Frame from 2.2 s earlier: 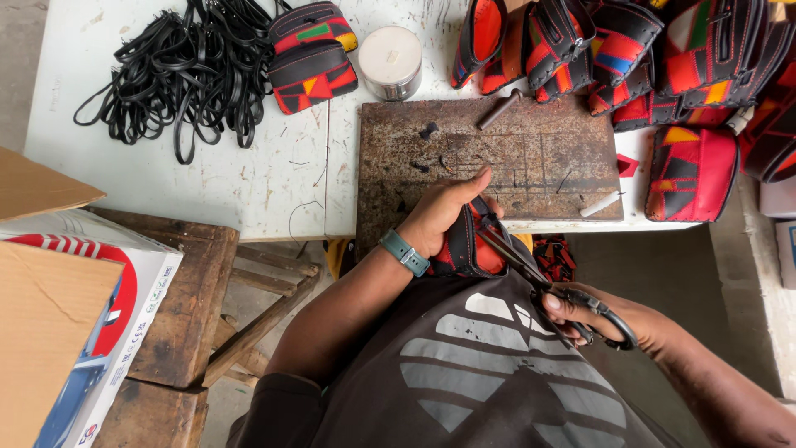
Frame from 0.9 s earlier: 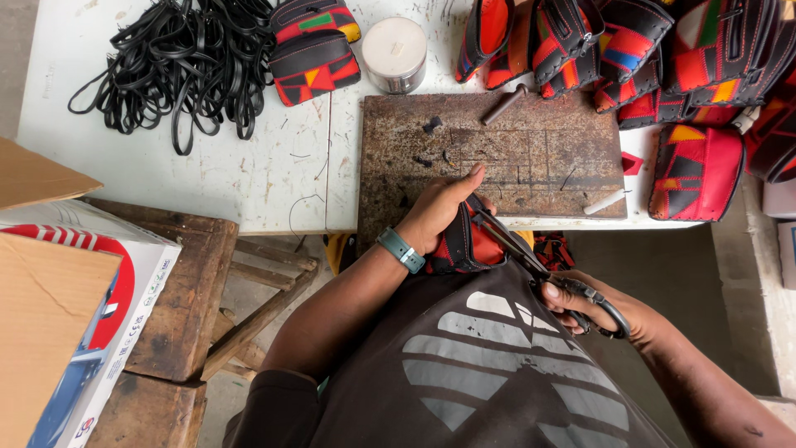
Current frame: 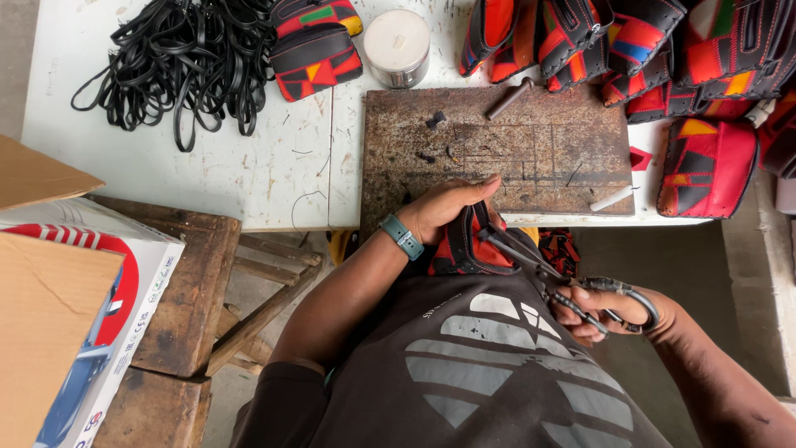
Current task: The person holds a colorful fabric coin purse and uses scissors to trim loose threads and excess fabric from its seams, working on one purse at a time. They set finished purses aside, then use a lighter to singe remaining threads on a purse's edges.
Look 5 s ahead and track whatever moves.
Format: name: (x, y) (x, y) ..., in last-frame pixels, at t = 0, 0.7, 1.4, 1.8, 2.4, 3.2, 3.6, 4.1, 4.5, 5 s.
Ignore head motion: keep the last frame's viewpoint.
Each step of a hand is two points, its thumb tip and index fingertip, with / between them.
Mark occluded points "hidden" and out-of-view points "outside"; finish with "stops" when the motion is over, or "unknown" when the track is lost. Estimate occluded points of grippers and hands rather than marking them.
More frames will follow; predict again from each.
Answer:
large metal scissors: (549, 275) (548, 271) (594, 247) (471, 188) (515, 182) (553, 283) (547, 274) (542, 276) (562, 296) (453, 224)
left hand: (491, 180)/(493, 219) (486, 172)/(496, 204) (474, 176)/(478, 193) (470, 180)/(475, 194) (485, 220)/(475, 214) (479, 202)/(486, 206) (482, 197)/(489, 210) (486, 183)/(493, 213) (477, 174)/(489, 207) (435, 141)/(496, 156)
right hand: (577, 289)/(579, 321) (555, 284)/(570, 309) (564, 289)/(586, 284) (482, 214)/(493, 193) (494, 211)/(514, 198) (551, 298)/(572, 318) (541, 289)/(552, 304) (532, 288)/(549, 304) (553, 319)/(578, 320) (474, 231)/(478, 198)

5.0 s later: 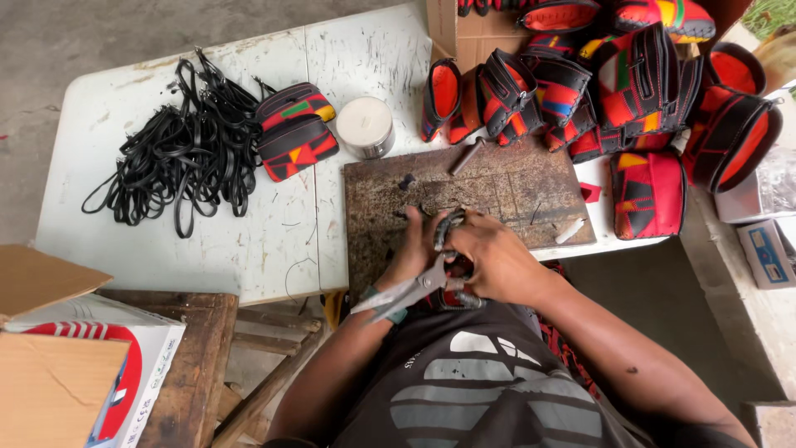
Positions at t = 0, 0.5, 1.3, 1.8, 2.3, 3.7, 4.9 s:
large metal scissors: (433, 274) (491, 222) (482, 201) (487, 197) (479, 199) (462, 210) (513, 190)
red and black patchwork coin purse: (450, 286) (446, 261) (444, 268) (450, 268) (442, 269) (456, 277) (453, 264)
left hand: (406, 202)/(466, 207) (434, 253)/(451, 193) (439, 236)/(440, 220) (446, 212)/(440, 216) (438, 227)/(446, 218) (459, 213)/(465, 211) (441, 204)/(435, 211)
right hand: (454, 277)/(451, 247) (468, 262)/(482, 248) (467, 241)/(471, 221) (470, 239)/(475, 219) (458, 239)/(468, 222) (471, 224)/(481, 206) (482, 215)/(499, 206)

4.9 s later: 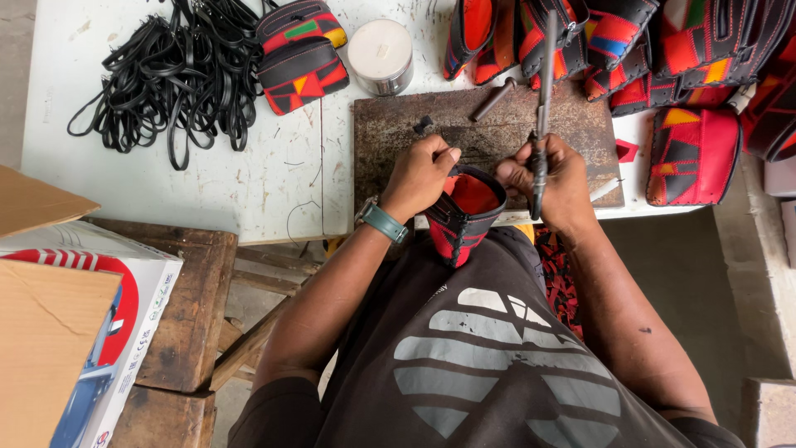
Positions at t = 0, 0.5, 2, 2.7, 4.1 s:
large metal scissors: (541, 139) (493, 173) (502, 140) (494, 146) (484, 114)
red and black patchwork coin purse: (464, 217) (470, 230) (455, 218) (453, 226) (476, 239)
left hand: (458, 150)/(450, 158) (476, 159)/(466, 163) (447, 160)/(447, 163) (440, 190)/(462, 167) (471, 180)/(460, 186)
right hand: (503, 166)/(522, 157) (483, 194)/(498, 174) (486, 178)/(491, 160) (481, 192)/(483, 167) (482, 208)/(480, 198)

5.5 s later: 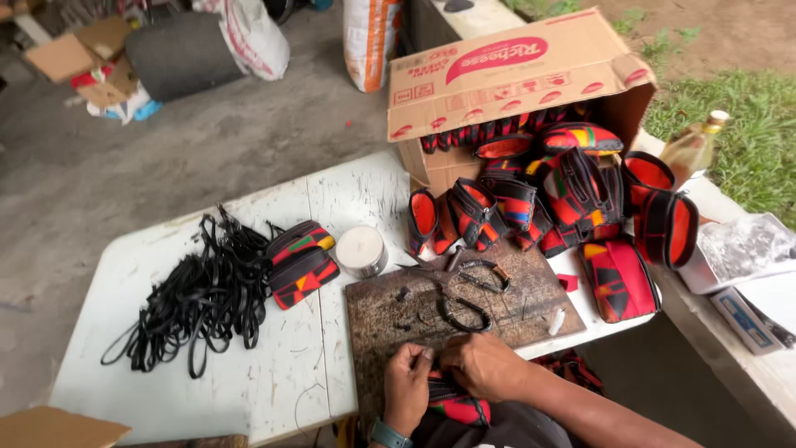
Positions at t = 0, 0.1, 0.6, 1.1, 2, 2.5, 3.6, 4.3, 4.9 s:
large metal scissors: (448, 280) (448, 280) (448, 280) (448, 280) (448, 280) (448, 280) (458, 289) (544, 379) (532, 390)
red and black patchwork coin purse: (458, 398) (459, 405) (455, 402) (457, 390) (462, 391) (465, 389) (456, 382) (453, 382) (463, 387)
left hand: (430, 350)/(432, 356) (432, 356)/(430, 361) (427, 355)/(429, 353) (425, 333)/(423, 336) (441, 335)/(439, 335) (444, 334)/(442, 335) (453, 324)/(447, 324) (452, 321)/(450, 326) (465, 326)/(460, 330)
right hand: (456, 372)/(450, 368) (457, 383)/(455, 379) (453, 378)/(447, 373) (462, 357)/(455, 345) (463, 357)/(457, 348) (458, 335)/(457, 329) (490, 308)/(492, 293) (536, 407)/(545, 399) (524, 411)/(544, 406)

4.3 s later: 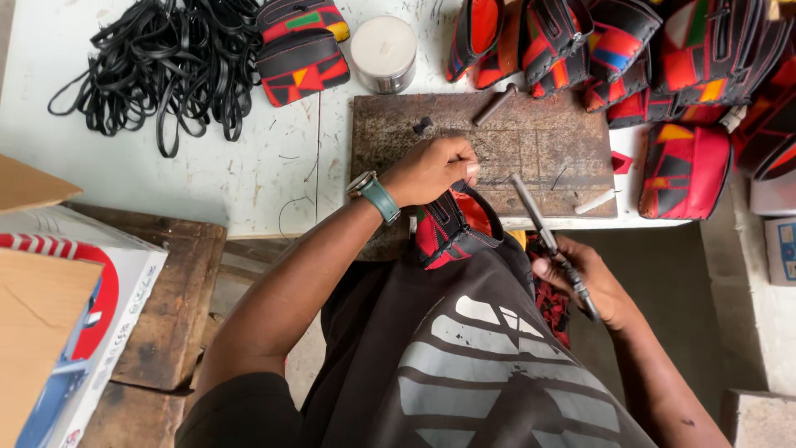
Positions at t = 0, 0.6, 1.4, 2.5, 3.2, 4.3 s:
large metal scissors: (551, 248) (534, 254) (530, 253) (591, 120) (593, 109) (593, 109)
red and black patchwork coin purse: (455, 228) (463, 235) (464, 235) (501, 8) (490, 22) (492, 10)
yellow lighter: hidden hidden hidden outside outside (644, 233)
left hand: (476, 166)/(470, 171) (489, 175)/(480, 177) (489, 171)/(480, 174) outside outside (621, 158)/(640, 167)
right hand: (529, 270)/(539, 265) (515, 270)/(533, 270) (509, 271)/(530, 272) (616, 146)/(605, 110) outside (600, 222)/(634, 225)

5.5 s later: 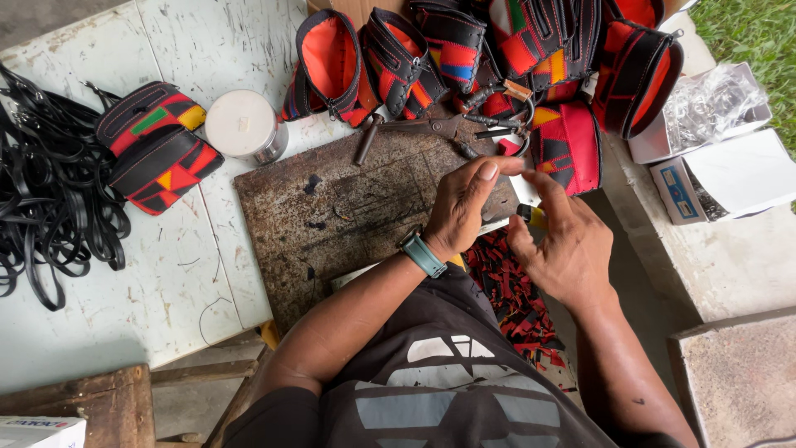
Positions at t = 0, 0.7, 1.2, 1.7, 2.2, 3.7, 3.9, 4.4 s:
short metal rod: (367, 139) (367, 139) (367, 139) (367, 139) (367, 139) (368, 136) (367, 133) (369, 116)
left hand: (488, 165)/(516, 161) (490, 163)/(520, 157) (490, 164)/(521, 159) (492, 163)/(524, 165) (492, 159)/(524, 166) (373, 153)/(359, 138) (359, 155)/(355, 143) (383, 128)/(371, 123)
right hand: (513, 219)/(531, 175) (507, 225)/(545, 158) (505, 226)/(549, 154) (505, 227)/(552, 155) (508, 225)/(558, 154) unknown

